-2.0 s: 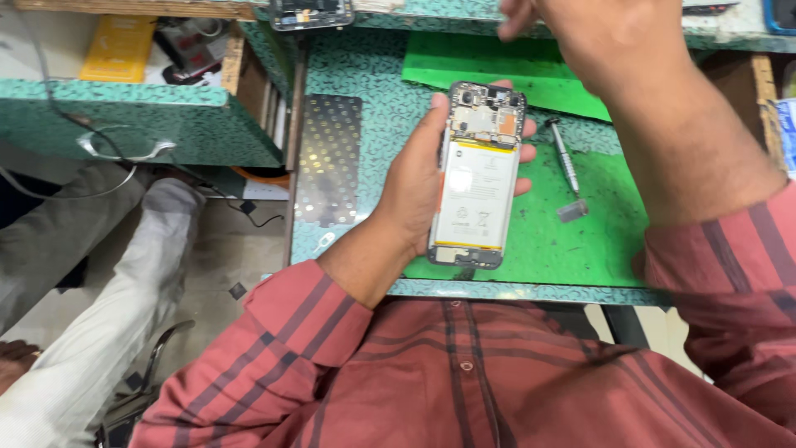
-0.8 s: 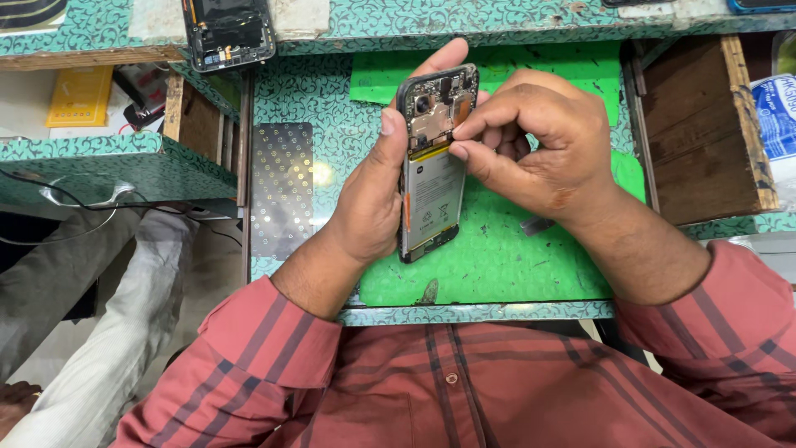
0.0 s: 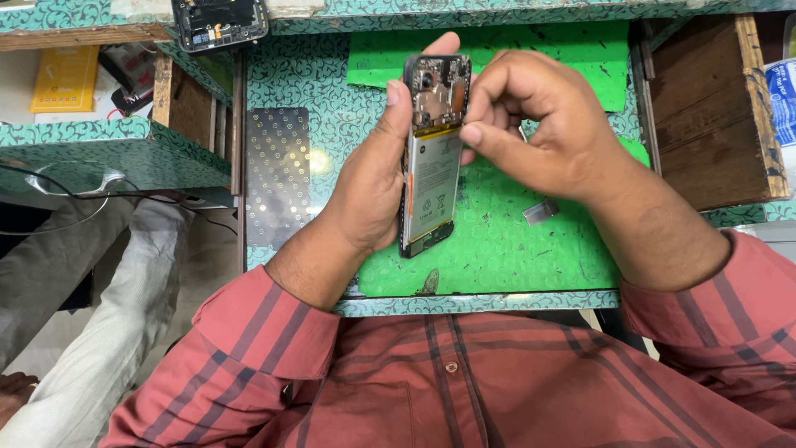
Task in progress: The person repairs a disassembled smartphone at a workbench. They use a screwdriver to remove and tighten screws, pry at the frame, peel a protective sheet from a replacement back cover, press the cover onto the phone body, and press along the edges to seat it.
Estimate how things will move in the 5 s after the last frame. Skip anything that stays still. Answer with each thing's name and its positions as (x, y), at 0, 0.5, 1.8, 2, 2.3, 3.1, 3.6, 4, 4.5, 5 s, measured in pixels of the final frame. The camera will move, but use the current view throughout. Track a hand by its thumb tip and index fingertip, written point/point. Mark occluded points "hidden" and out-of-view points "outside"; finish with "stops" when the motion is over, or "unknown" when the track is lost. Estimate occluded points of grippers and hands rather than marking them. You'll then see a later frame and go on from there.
opened smartphone body: (434, 154) (410, 123) (414, 135) (414, 131) (416, 132) (500, 99) (520, 114) (518, 119) (512, 129) (508, 118)
white battery with yellow edges: (433, 182) (414, 145) (423, 150) (424, 159) (428, 160) (493, 128) (507, 144) (506, 153) (503, 162) (495, 148)
left hand: (387, 80)/(446, 48) (347, 76)/(396, 32) (366, 94)/(410, 45) (329, 77)/(407, 40) (326, 68)/(431, 49) (456, 121)/(450, 112) (468, 138)/(452, 142) (468, 151)/(448, 162) (465, 163)/(449, 164) (451, 148)/(429, 154)
right hand: (468, 132)/(483, 122) (419, 201)/(438, 163) (433, 187)/(449, 188) (462, 133)/(471, 118) (456, 125)/(439, 120) (550, 43)/(490, 59) (573, 35)/(485, 37) (522, 68)/(478, 45) (512, 76)/(485, 86) (526, 73)/(494, 48)

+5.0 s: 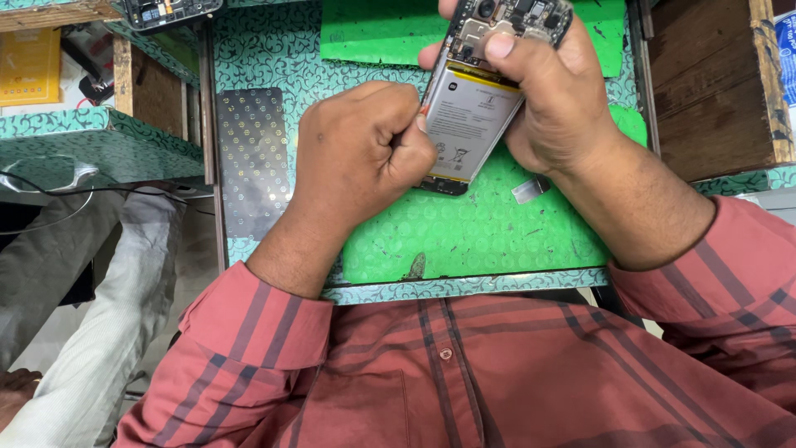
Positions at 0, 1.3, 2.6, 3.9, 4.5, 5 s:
opened smartphone body: (483, 90) (471, 63) (387, 42) (360, 74) (298, 50) (104, 51)
white battery with yellow edges: (470, 124) (438, 94) (406, 57) (391, 86) (328, 47) (126, 46)
black plastic sheet with gold pattern: (252, 162) (252, 162) (252, 162) (252, 162) (252, 162) (278, 148)
silver precision screwdriver: (490, 101) (490, 101) (490, 101) (527, 103) (500, 117) (500, 117)
left hand: (424, 126)/(400, 134) (476, 139)/(403, 56) (369, 80)/(366, 18) (360, 148)/outside (307, 112)/(303, 29) (115, 86)/(97, 5)
right hand: (498, 37)/(464, 10) (484, 44)/(468, 7) (541, 51)/(542, 52) (534, 120)/(521, 86) (494, 199)/(478, 162) (273, 137)/(252, 91)

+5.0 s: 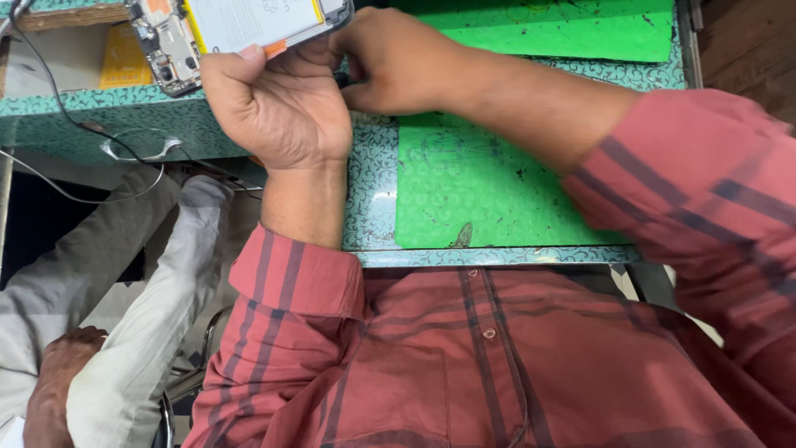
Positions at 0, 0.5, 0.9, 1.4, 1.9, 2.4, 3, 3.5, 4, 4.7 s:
opened smartphone body: (239, 22) (273, 14) (308, 13) (402, 24) (394, 17) (468, 56) (469, 58) (470, 60) (474, 54) (466, 56)
white battery with yellow edges: (255, 19) (291, 12) (332, 11) (431, 35) (427, 21) (490, 79) (490, 79) (492, 81) (497, 85) (477, 92)
black plastic sheet with gold pattern: (347, 114) (381, 96) (415, 79) outside outside outside (677, 0) outside outside outside
left hand: (244, 50)/outside (277, 49)/outside (318, 72)/(319, 8) (412, 93)/outside (429, 73)/outside (472, 117)/(486, 5) (471, 124)/outside (477, 125)/(488, 2) (475, 83)/(489, 3) (445, 59)/(486, 19)
right hand: (348, 108)/(334, 69) (303, 78)/(279, 44) (447, 27)/(421, 10) outside (541, 17)/(550, 9) (524, 41)/(568, 35) (523, 44)/(559, 40) (523, 45)/(553, 31) (520, 39)/(528, 17) (502, 58)/(509, 56)

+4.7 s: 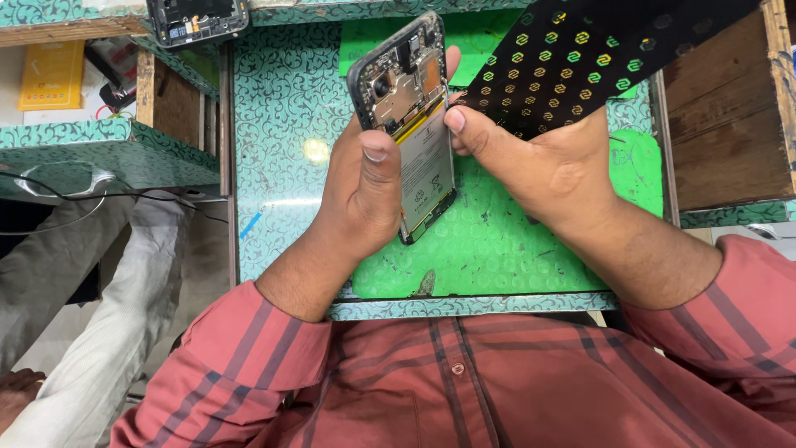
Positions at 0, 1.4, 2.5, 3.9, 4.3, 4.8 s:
opened smartphone body: (410, 128) (335, 92) (444, 161) (446, 141) (454, 146) (455, 149)
white battery with yellow edges: (424, 168) (370, 101) (448, 149) (447, 144) (457, 146) (458, 146)
black plastic sheet with gold pattern: (591, 56) (546, 48) (684, 1) (632, 59) (644, 72) (642, 93)
left hand: (378, 148)/(436, 76) (265, 105)/(351, 42) (396, 93)/(490, 96) (455, 148)/(447, 71) (470, 152)/(451, 70) (479, 160)/(447, 65)
right hand: (455, 120)/(464, 116) (497, 77)/(488, 70) (618, 19)/outside (491, 98)/(504, 74) (491, 101)/(501, 90) (494, 110)/(502, 110)

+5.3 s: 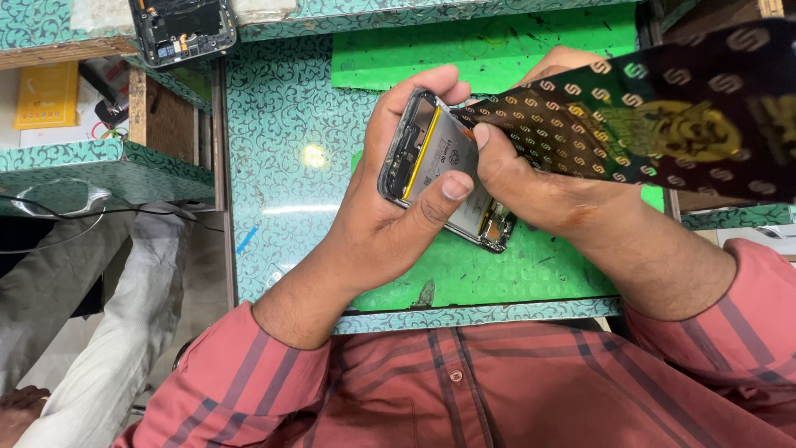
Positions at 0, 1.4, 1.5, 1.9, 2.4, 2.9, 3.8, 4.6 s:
opened smartphone body: (443, 168) (438, 188) (437, 188) (434, 194) (424, 192) (426, 188) (433, 211) (411, 205)
white battery with yellow edges: (448, 165) (437, 189) (437, 189) (434, 194) (421, 191) (431, 175) (474, 109) (454, 99)
black plastic sheet with gold pattern: (641, 115) (611, 91) (612, 89) (576, 85) (552, 82) (517, 84) (569, 80) (513, 210)
left hand: (465, 183)/(434, 84) (380, 169)/(446, 79) (381, 169)/(446, 82) (381, 166)/(445, 93) (331, 120)/(453, 85) (334, 83)/(437, 91) (362, 94)/(466, 90) (292, 100)/(426, 76)
right hand: (483, 123)/(493, 117) (467, 141)/(454, 135) (469, 146)/(459, 135) (460, 143)/(474, 118) (473, 129)/(478, 100) (458, 142)/(457, 101) (504, 79)/(520, 51) (510, 191)/(496, 146)

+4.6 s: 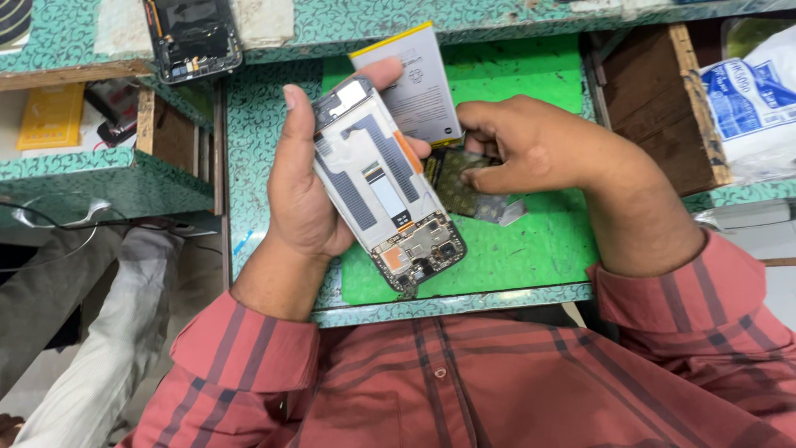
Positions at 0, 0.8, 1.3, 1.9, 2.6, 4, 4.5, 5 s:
opened smartphone body: (383, 184) (385, 178) (396, 197) (382, 187) (428, 113) (356, 128) (323, 129) (314, 136)
white battery with yellow edges: (414, 90) (463, 35) (240, 11) (163, 38) (163, 38) hidden hidden hidden
black plastic sheet with gold pattern: (470, 184) (430, 218) (430, 218) (430, 218) (430, 218) (443, 172) (383, 94) (383, 94)
left hand: (279, 89)/(393, 75) (286, 90)/(376, 68) (319, 100)/(395, 106) (275, 94)/(374, 92) (317, 107)/(367, 71) (271, 90)/(379, 80) (207, 97)/(313, 79) (199, 115)/(293, 99)
right hand: (474, 181)/(460, 142) (490, 41)/(486, 32) outside/(276, 5) (205, 2)/(234, 19) (482, 79)/(467, 37) (424, 115)/(407, 99) (421, 147)/(414, 129) (401, 235)/(405, 222)

